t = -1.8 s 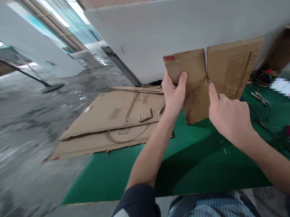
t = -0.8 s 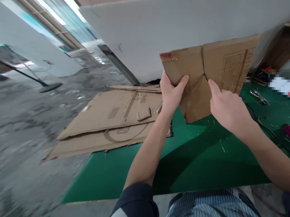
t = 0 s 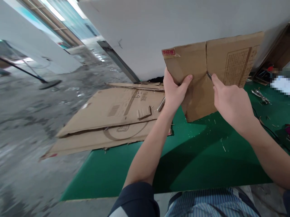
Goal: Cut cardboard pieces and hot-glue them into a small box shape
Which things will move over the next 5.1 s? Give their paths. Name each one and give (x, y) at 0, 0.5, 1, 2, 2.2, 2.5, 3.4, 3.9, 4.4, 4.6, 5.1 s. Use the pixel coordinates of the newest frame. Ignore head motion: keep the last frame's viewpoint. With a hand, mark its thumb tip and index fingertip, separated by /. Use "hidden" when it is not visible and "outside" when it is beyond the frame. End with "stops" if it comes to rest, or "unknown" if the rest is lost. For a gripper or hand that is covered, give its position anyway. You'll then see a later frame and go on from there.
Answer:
black-handled knife: (210, 76) (214, 80) (213, 80) (212, 81) (211, 80) (212, 78) (211, 79) (210, 78) (211, 79) stops
right hand: (217, 90)/(216, 75) (222, 90)/(217, 83) (217, 88)/(221, 92) (215, 87)/(219, 97) (213, 85)/(217, 93) (212, 82)/(216, 91) (213, 84)/(216, 93) (211, 82)/(215, 93) (212, 85)/(214, 95) (212, 85)/(215, 91) (212, 88)/(215, 93)

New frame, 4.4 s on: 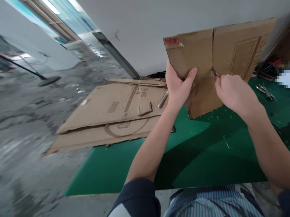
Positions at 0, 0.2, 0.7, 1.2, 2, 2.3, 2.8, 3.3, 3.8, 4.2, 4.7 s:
black-handled knife: (216, 73) (215, 74) (215, 75) (214, 78) (216, 81) (216, 83) (217, 86) (217, 87) (215, 81) (214, 82) (214, 85)
left hand: (196, 69)/(182, 55) (198, 70)/(183, 56) (197, 71)/(183, 58) (198, 70)/(183, 57) (198, 71)/(183, 57) (199, 70)/(184, 55) (200, 71)/(185, 56) (200, 72)/(185, 58) (200, 71)/(185, 56) (202, 75)/(183, 56) (201, 74)/(182, 57)
right hand: (216, 79)/(218, 90) (216, 79)/(219, 86) (216, 83)/(219, 89) (218, 85)/(221, 91) (216, 88)/(220, 92) (216, 90)/(220, 94) (216, 93)/(219, 97) (216, 94)/(219, 98) (216, 86)/(218, 91) (215, 88)/(218, 91) (213, 91)/(217, 95)

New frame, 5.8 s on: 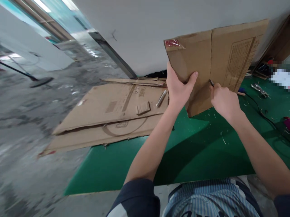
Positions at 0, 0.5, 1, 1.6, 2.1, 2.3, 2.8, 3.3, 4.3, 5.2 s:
brown cardboard sheet with red tape: (213, 64) (211, 66) (213, 66) (213, 65) (208, 65) (209, 64) (209, 63) (209, 64) (207, 65) (209, 65)
black-handled knife: (212, 83) (211, 86) (212, 91) (212, 87) (208, 87) (210, 88) (210, 93) (209, 90) (209, 97) (209, 96)
left hand: (198, 72)/(181, 60) (198, 71)/(180, 58) (199, 72)/(179, 56) (198, 72)/(180, 57) (195, 70)/(178, 56) (194, 71)/(177, 54) (195, 71)/(176, 53) (193, 73)/(178, 57) (189, 74)/(182, 61) (192, 74)/(186, 63)
right hand: (211, 88)/(215, 93) (210, 92)/(214, 94) (211, 96)/(215, 98) (211, 92)/(215, 95) (208, 93)/(212, 94) (208, 96)/(213, 97) (209, 99)/(213, 101) (209, 94)/(213, 97) (209, 104)/(212, 105) (210, 101)/(213, 102)

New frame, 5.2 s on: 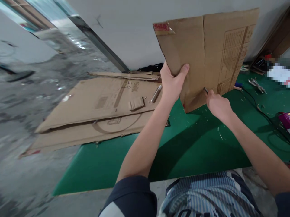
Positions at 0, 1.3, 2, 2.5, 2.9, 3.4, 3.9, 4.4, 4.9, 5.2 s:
brown cardboard sheet with red tape: (207, 57) (207, 58) (212, 58) (212, 58) (207, 58) (207, 38) (216, 57) (217, 57) (215, 57) (203, 48)
black-handled knife: (206, 91) (207, 97) (208, 97) (208, 96) (207, 95) (205, 92) (206, 99) (207, 96) (211, 109) (215, 116)
left hand: (187, 67)/(181, 54) (188, 67)/(182, 58) (192, 68)/(187, 63) (194, 67)/(187, 63) (188, 68)/(177, 55) (188, 60)/(173, 41) (193, 76)/(181, 57) (188, 99)/(183, 88) (188, 97)/(182, 88) (182, 88)/(176, 81)
right hand: (207, 96)/(210, 98) (207, 102)/(210, 104) (209, 100)/(212, 104) (210, 101)/(210, 104) (207, 98)/(210, 101) (204, 96)/(206, 102) (207, 103)/(208, 108) (206, 99)/(207, 105) (213, 116)/(214, 120) (218, 124)/(221, 130)

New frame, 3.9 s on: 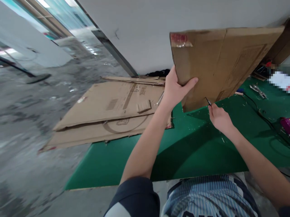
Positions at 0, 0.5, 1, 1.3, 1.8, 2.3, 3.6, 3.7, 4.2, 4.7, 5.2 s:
brown cardboard sheet with red tape: (218, 66) (219, 65) (217, 64) (207, 56) (191, 38) (212, 65) (201, 62) (201, 62) (203, 61) (203, 60) (206, 60)
black-handled knife: (209, 102) (209, 100) (214, 112) (217, 120) (220, 101) (226, 77) (214, 64) (206, 54) (199, 40) (202, 33) (197, 28)
left hand: (197, 82)/(187, 65) (192, 103)/(187, 92) (192, 101)/(186, 92) (186, 93)/(181, 86) (157, 56)/(145, 39) (157, 19)/(155, 18) (178, 61)/(172, 57) (178, 60)/(172, 56) (179, 61)/(174, 56) (180, 34)/(177, 28) (182, 39)/(180, 32)
right hand: (209, 107)/(210, 111) (208, 103)/(210, 109) (215, 119)/(216, 123) (219, 127)/(223, 133) (221, 112)/(215, 104) (220, 91)/(216, 83) (213, 78)/(210, 64) (209, 68)/(204, 51) (202, 54)/(195, 39) (204, 54)/(200, 40) (197, 53)/(192, 38)

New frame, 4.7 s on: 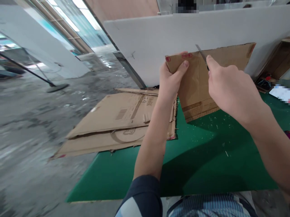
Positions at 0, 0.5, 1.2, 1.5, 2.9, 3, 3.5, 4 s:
black-handled knife: (205, 60) (202, 58) (202, 74) (201, 72) (202, 80) (202, 80) (201, 84) (199, 79)
left hand: (188, 62)/(185, 55) (189, 66)/(187, 58) (189, 65)/(185, 62) (191, 69)/(186, 64) (191, 74)/(187, 70) (191, 74)/(187, 70) (190, 72)/(186, 69) (190, 72)/(188, 69)
right hand: (207, 76)/(203, 64) (201, 77)/(197, 64) (201, 96)/(205, 75) (204, 82)/(204, 69) (206, 87)/(203, 75) (207, 88)/(204, 75) (209, 105)/(205, 82) (203, 92)/(202, 76)

